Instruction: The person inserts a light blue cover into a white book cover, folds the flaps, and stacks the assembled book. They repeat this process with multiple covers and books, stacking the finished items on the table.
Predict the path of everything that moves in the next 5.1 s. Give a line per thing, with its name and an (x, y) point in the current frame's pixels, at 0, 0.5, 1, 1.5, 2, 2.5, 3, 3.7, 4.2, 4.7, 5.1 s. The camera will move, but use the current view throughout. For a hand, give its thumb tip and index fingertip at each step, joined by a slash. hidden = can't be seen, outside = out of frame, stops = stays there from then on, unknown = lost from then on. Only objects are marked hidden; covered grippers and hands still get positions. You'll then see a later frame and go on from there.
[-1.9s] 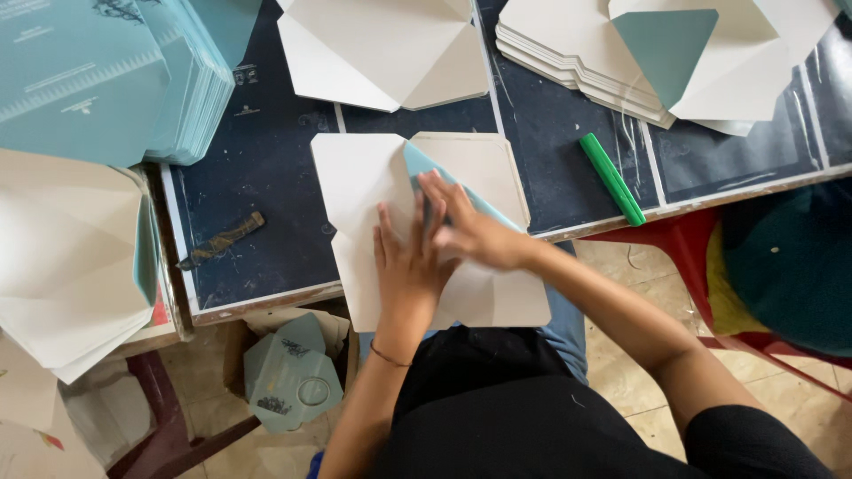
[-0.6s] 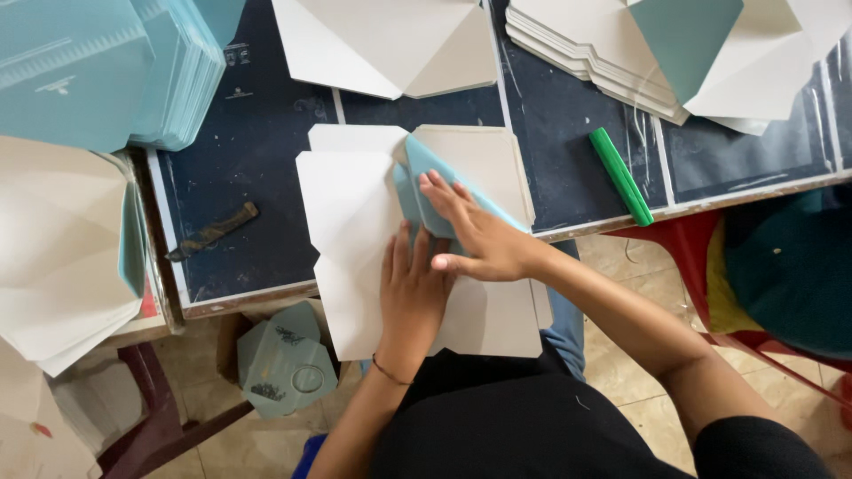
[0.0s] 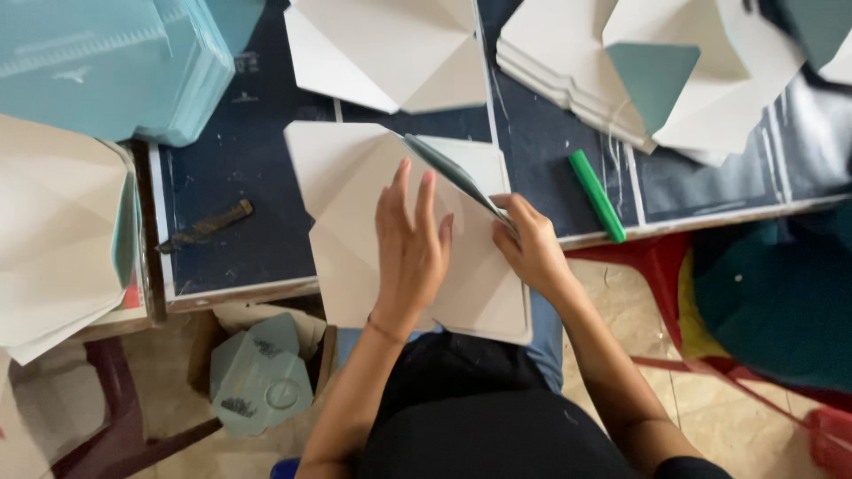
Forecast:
small bunch of white and blue envelope blanks: (413, 229) (396, 25) (393, 18) (393, 18) (393, 18) (393, 18) (393, 18) (393, 18) hidden hidden hidden
small bunch of white and blue envelope blanks: hidden (424, 230) (419, 229) (419, 233) (419, 234) (411, 251) (412, 248) (408, 194) (393, 36) stops
left hand: (451, 220)/(429, 181) (421, 244)/(410, 215) (443, 265)/(433, 217) (452, 270)/(404, 214) (436, 238)/(453, 204) (444, 280)/(439, 233) (446, 273)/(433, 236) (418, 273)/(388, 267) (438, 255)/(437, 214) (446, 265)/(438, 219) (448, 261)/(406, 207)
right hand: (497, 233)/(498, 212) (528, 18)/outside (486, 182)/(504, 158) (413, 283)/(420, 199) (479, 187)/(501, 148) (478, 193)/(497, 160) (415, 287)/(408, 200) (515, 183)/(542, 144) (515, 125)/(517, 106) (470, 197)/(488, 165) (407, 276)/(411, 198)

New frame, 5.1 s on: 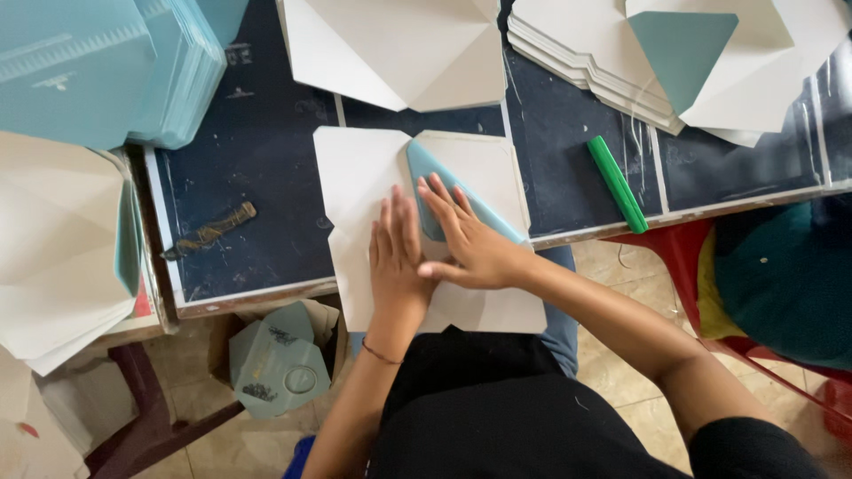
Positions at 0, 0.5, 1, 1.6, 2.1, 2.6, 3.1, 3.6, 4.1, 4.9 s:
small bunch of white and blue envelope blanks: (427, 233) (432, 235) (423, 252) (422, 252) (427, 245) (412, 163) (388, 30) stops
left hand: (460, 257)/(415, 206) (456, 235)/(466, 212) (480, 292)/(452, 232) (476, 287)/(451, 239) (462, 244)/(458, 211) (444, 265)/(440, 236) (455, 262)/(439, 213) (460, 257)/(405, 207) (444, 242)/(453, 203) (447, 272)/(433, 242)
right hand: (419, 280)/(420, 196) (490, 184)/(510, 144) (470, 194)/(498, 159) (440, 250)/(429, 182) (506, 224)/(509, 201) unknown

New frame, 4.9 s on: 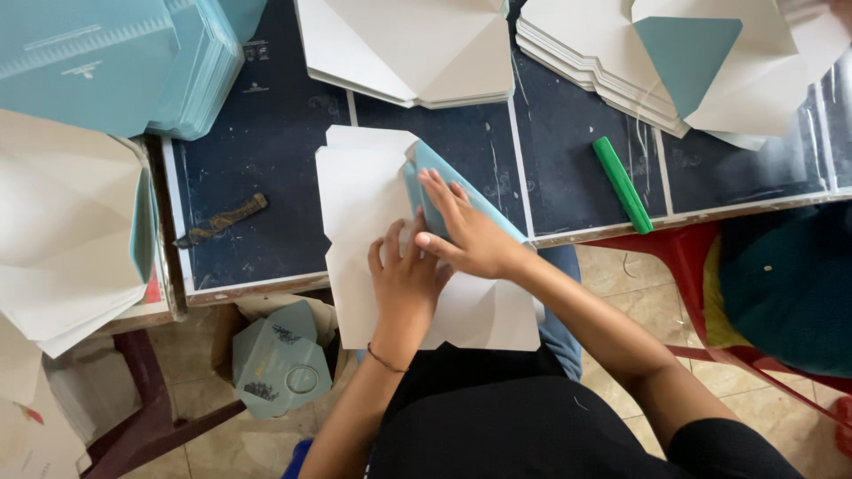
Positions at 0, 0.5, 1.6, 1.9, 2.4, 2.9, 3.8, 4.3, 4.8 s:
small bunch of white and blue envelope blanks: (426, 245) (435, 229) hidden hidden hidden hidden hidden hidden hidden
thick stack of creased envelope blanks: (405, 47) (405, 47) (402, 32) (432, 191) (454, 248) (466, 207) outside stops
partly folded envelope with blue flap: (728, 56) (728, 56) (728, 56) (728, 56) (728, 56) (728, 56) (728, 56) (784, 19) (811, 18)
left hand: (455, 271)/(442, 240) (451, 228)/(445, 187) (308, 222)/(265, 196) (365, 223)/(309, 150) (371, 259)/(383, 206) (329, 187)/(320, 172) (351, 193)/(354, 188) (345, 193)/(349, 184) (527, 50)/(496, 14)
right hand: (421, 249)/(423, 186) (500, 241)/(507, 210) (479, 39)/(522, 15) (526, 195)/(547, 114) (528, 236)/(542, 170) (534, 254)/(542, 192) outside (691, 117)/(740, 85) (724, 93)/(731, 107)

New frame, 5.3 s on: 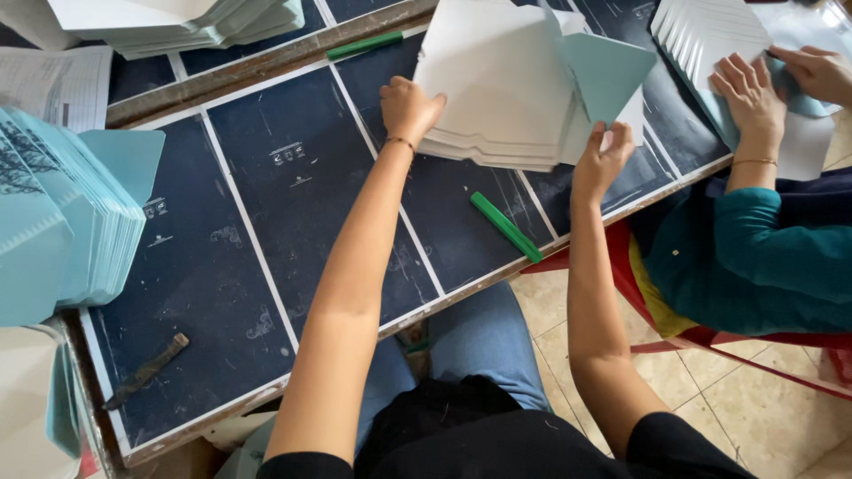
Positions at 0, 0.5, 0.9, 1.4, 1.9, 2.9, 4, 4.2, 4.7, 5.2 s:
stack of flat white envelope blanks: (499, 82) (516, 79) (473, 100) (342, 233) (334, 313) (425, 278) (378, 286) (382, 288) (388, 282) (351, 322)
partly folded envelope with blue flap: (592, 69) (584, 65) (534, 95) (435, 118) (373, 131) (321, 168) stops
left hand: (457, 92)/(402, 84) (500, 96)/(443, 80) (445, 115)/(433, 105) (301, 294)/(283, 255) (276, 383)/(269, 352) (279, 421)/(258, 412) (270, 386)/(193, 358) (267, 371)/(202, 351) (279, 361)/(231, 342) (255, 398)/(184, 376)
right hand: (609, 115)/(610, 120) (593, 125)/(595, 132) (550, 144)/(555, 149) (536, 131)/(545, 130) (383, 125)/(378, 103) (482, 293)/(509, 240) (465, 284)/(471, 227) (460, 283)/(461, 236) (459, 277)/(453, 256) (320, 399)/(323, 276)

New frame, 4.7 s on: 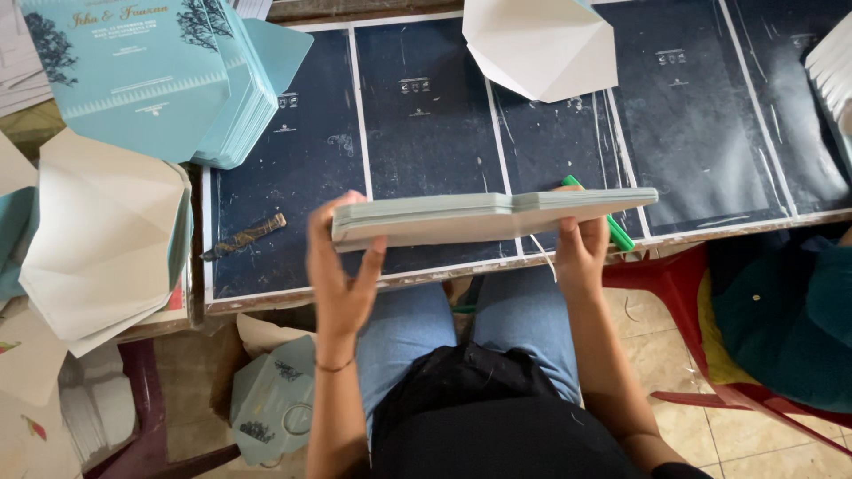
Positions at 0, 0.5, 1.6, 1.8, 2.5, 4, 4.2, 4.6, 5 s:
stack of flat white envelope blanks: (493, 216) (474, 223) (505, 233) (499, 235) (501, 219) (433, 235) (429, 236) stops
left hand: (392, 244)/(359, 212) (387, 253)/(341, 209) (380, 260)/(360, 217) (387, 255)/(333, 195) (371, 249)/(354, 217) (396, 245)/(379, 210) (450, 277)/(451, 253) stops
right hand: (567, 226)/(562, 209) (433, 278)/(482, 161) (585, 252)/(703, 234) (596, 257)/(600, 228) (606, 229)/(615, 195) (514, 220)/(521, 209) (512, 225)/(521, 214) (523, 198)/(539, 184) (500, 201)/(505, 184)

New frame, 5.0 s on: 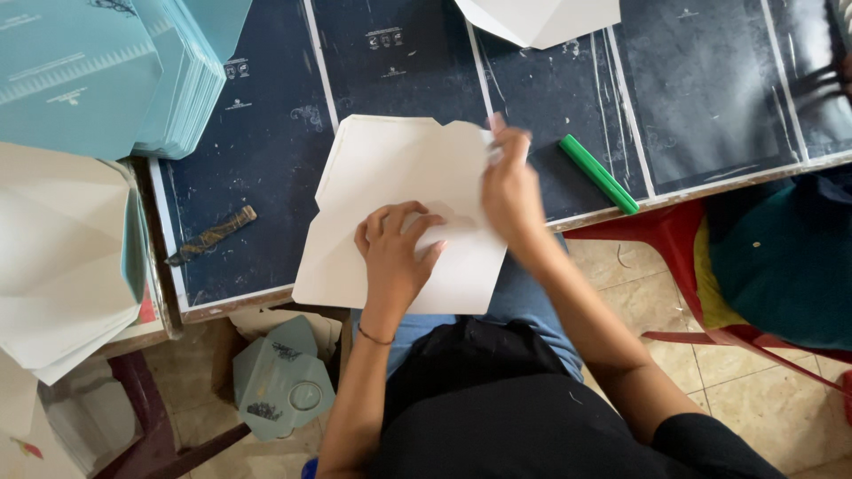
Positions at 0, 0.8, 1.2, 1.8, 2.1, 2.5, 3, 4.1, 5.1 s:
small bunch of white and blue envelope blanks: (406, 213) (405, 214) (392, 231) (390, 234) (390, 236) (397, 217) (334, 44) stops
left hand: (444, 256)/(441, 233) (444, 220)/(467, 195) (442, 228)/(456, 212) (444, 247)/(440, 234) (431, 215)/(438, 181) (464, 223)/(427, 166) (424, 240)/(414, 209) (426, 226)/(397, 183) (443, 244)/(449, 207)
right hand: (491, 173)/(495, 154) (503, 171)/(524, 135) (507, 174)/(532, 144) (418, 227)/(438, 187) (458, 230)/(492, 175) (496, 198)/(508, 167) (470, 70)/(507, 14) (414, 228)/(437, 183) (500, 171)/(525, 139)

